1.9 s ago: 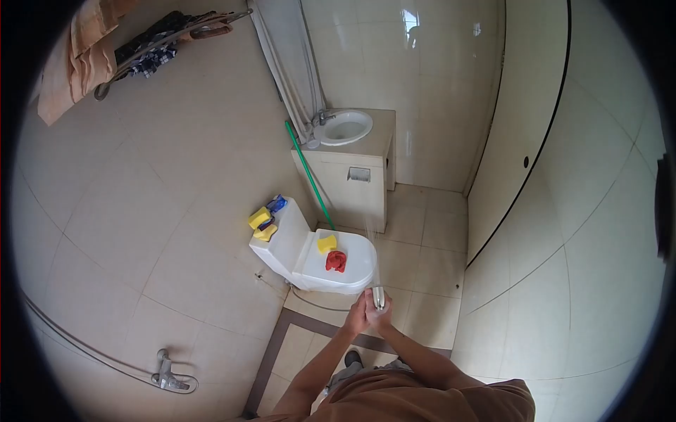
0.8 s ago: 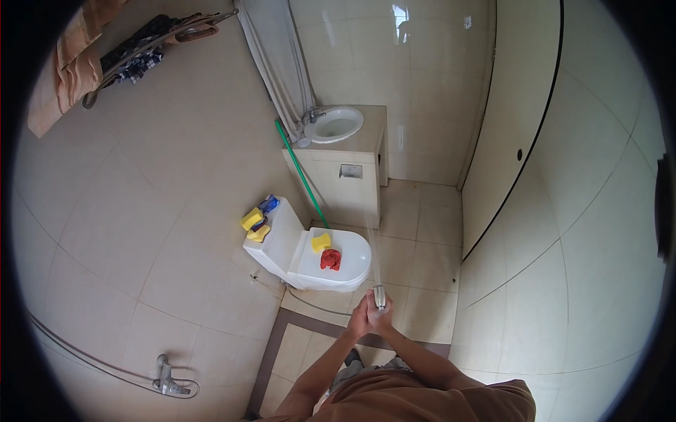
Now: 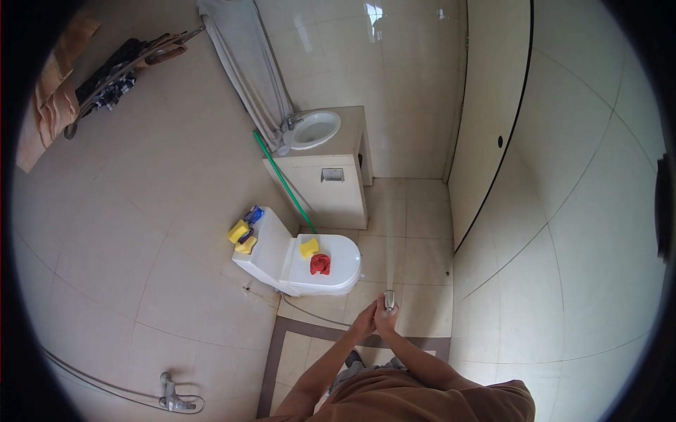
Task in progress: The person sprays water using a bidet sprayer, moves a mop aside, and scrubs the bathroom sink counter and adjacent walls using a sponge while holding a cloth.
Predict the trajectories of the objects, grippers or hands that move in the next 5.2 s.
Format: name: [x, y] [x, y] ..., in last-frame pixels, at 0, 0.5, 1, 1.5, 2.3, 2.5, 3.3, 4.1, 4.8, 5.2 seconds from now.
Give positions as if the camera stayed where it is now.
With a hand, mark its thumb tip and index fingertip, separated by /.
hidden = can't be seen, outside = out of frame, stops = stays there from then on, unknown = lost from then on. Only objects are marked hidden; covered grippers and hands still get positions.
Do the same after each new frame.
chrome bidet sprayer: [390, 301] [382, 297] [368, 291] [350, 281] [368, 289] [371, 287] [363, 287] [391, 304] [408, 299] [408, 302]
left hand: [382, 317]/[382, 298] [373, 303]/[372, 285] [359, 287]/[362, 276] [344, 278]/[346, 268] [358, 288]/[361, 274] [360, 290]/[362, 275] [360, 299]/[352, 278] [382, 306]/[384, 291] [398, 314]/[400, 296] [400, 316]/[403, 300]
right hand: [380, 295]/[379, 303] [371, 288]/[372, 290] [356, 283]/[357, 281] [337, 275]/[338, 275] [356, 280]/[357, 279] [359, 279]/[359, 281] [350, 282]/[353, 285] [381, 296]/[382, 296] [400, 295]/[401, 301] [400, 296]/[401, 304]

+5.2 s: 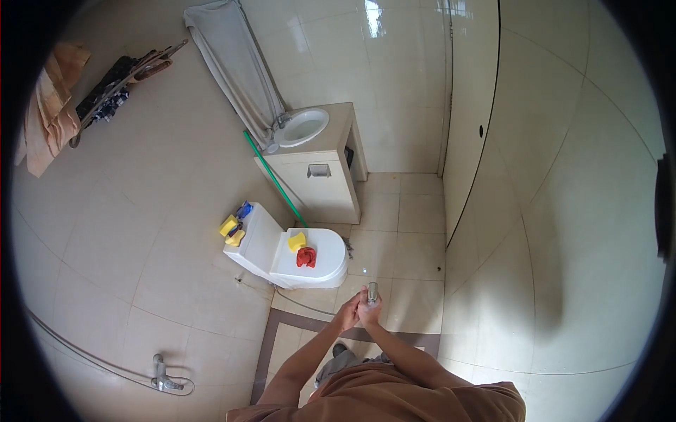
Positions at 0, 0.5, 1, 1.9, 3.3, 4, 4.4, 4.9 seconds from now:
chrome bidet sprayer: [372, 294] [370, 296] [370, 291] [324, 218] [282, 205] [281, 239] [281, 233] [274, 207]
small clear plastic cup: [271, 148] [271, 148] [271, 148] [271, 148] [273, 151] [282, 252] stops
left hand: [364, 308]/[367, 292] [362, 308]/[365, 293] [361, 308]/[364, 291] [322, 229]/[320, 222] [283, 206]/[285, 210] [283, 239]/[286, 243] [281, 232]/[288, 237] [274, 206]/[276, 212]
right hand: [362, 288]/[364, 296] [360, 289]/[363, 297] [358, 288]/[360, 295] [313, 218]/[321, 227] [275, 154]/[272, 152] [287, 249]/[284, 250] [289, 252]/[284, 252] [273, 188]/[277, 176]

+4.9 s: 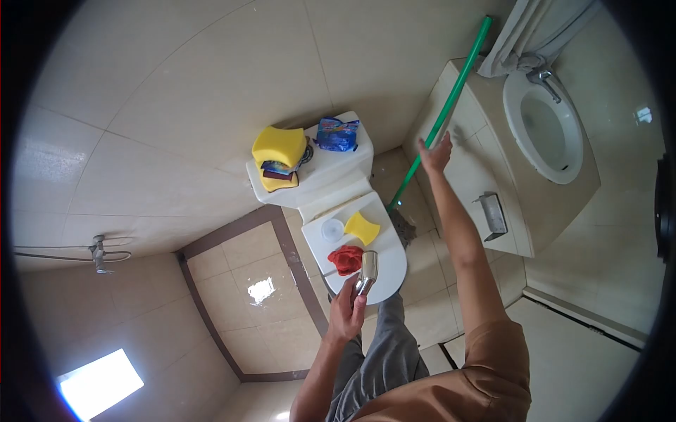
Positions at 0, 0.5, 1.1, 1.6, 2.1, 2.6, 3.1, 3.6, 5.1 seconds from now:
chrome bidet sprayer: [367, 274] [448, 286] [499, 334] [490, 342] [495, 333] [493, 320] [483, 308] [485, 265] [472, 270]
green-handled mop: [430, 142] [440, 167] [510, 251] [544, 293] [540, 305] stops
left hand: [364, 294]/[360, 277] [445, 312]/[434, 292] [490, 348]/[485, 338] [486, 350]/[482, 341] [490, 342]/[486, 336] [464, 336]/[472, 321] [467, 337]/[456, 292] [495, 309]/[481, 263] [476, 312]/[467, 266]
right hand: [422, 138]/[447, 131] [441, 168]/[446, 167] [514, 292]/[512, 291] [583, 317]/[582, 323] [521, 336]/[519, 320] [489, 329]/[484, 316] [484, 298]/[472, 302] [463, 239]/[466, 245] [464, 254]/[463, 262]

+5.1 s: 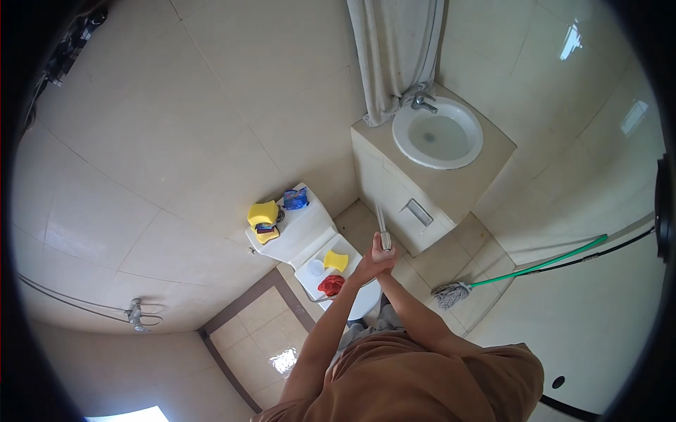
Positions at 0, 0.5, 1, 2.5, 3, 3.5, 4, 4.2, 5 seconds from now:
chrome bidet sprayer: [386, 242] [390, 252] [405, 266] [435, 306] [431, 321] [409, 323] [374, 298] [365, 296] [363, 309]
left hand: [394, 263]/[383, 241] [396, 274]/[389, 255] [406, 288]/[405, 268] [430, 337]/[436, 300] [429, 349]/[431, 316] [409, 347]/[407, 318] [375, 319]/[372, 292] [367, 314]/[364, 291] [363, 326]/[363, 307]
right hand: [376, 234]/[382, 241] [380, 243]/[383, 254] [396, 257]/[396, 267] [418, 292]/[431, 289] [420, 309]/[432, 307] [415, 322]/[421, 324] [364, 293]/[368, 297] [356, 292]/[359, 296] [354, 307]/[358, 312]

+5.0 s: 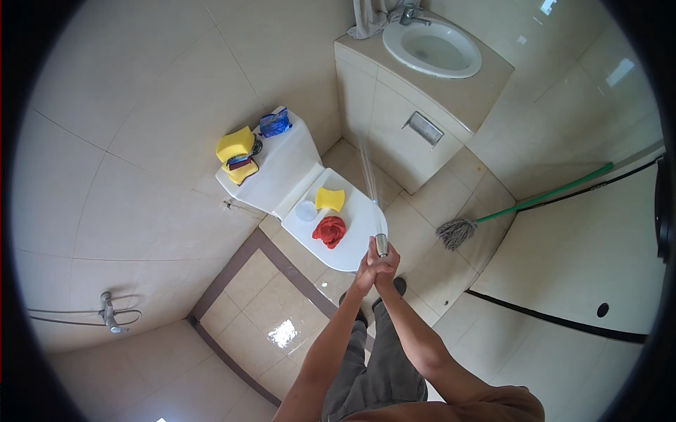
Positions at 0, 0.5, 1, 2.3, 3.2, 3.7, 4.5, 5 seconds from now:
chrome bidet sprayer: [382, 246] [406, 245] [405, 249] [428, 257] [430, 264] [439, 270] [417, 265] [437, 278]
left hand: [389, 268]/[380, 245] [409, 271]/[397, 240] [409, 273]/[394, 242] [433, 281]/[417, 250] [435, 290]/[423, 254] [444, 296]/[435, 263] [424, 285]/[410, 261] [443, 299]/[433, 270]
right hand: [370, 245]/[376, 251] [392, 239]/[395, 244] [393, 244]/[396, 248] [419, 247]/[417, 255] [413, 256]/[416, 258] [422, 260]/[421, 265] [409, 258]/[406, 266] [419, 266]/[423, 269]

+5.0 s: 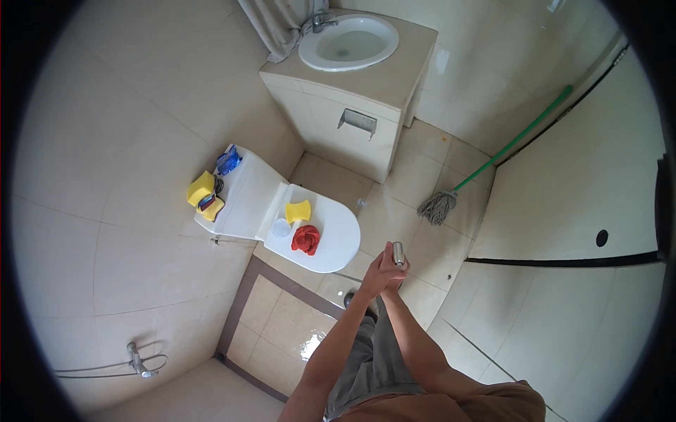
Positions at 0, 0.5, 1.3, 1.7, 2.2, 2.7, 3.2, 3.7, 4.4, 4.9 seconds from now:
chrome bidet sprayer: [398, 255] [406, 267] [400, 252] [377, 248] [355, 242] [343, 248] [349, 259] [385, 254] [405, 268] [440, 262]
left hand: [403, 274]/[391, 249] [413, 283]/[404, 267] [408, 279]/[396, 252] [386, 276]/[371, 245] [364, 273]/[341, 234] [353, 273]/[334, 241] [357, 280]/[342, 255] [389, 287]/[378, 255] [408, 284]/[403, 256] [434, 277]/[432, 261]
right hand: [379, 248]/[385, 250] [392, 262]/[395, 265] [386, 246]/[381, 243] [356, 242]/[358, 247] [341, 244]/[342, 235] [333, 247]/[334, 248] [343, 260]/[341, 260] [365, 247]/[365, 252] [419, 251]/[402, 264] [456, 252]/[439, 263]

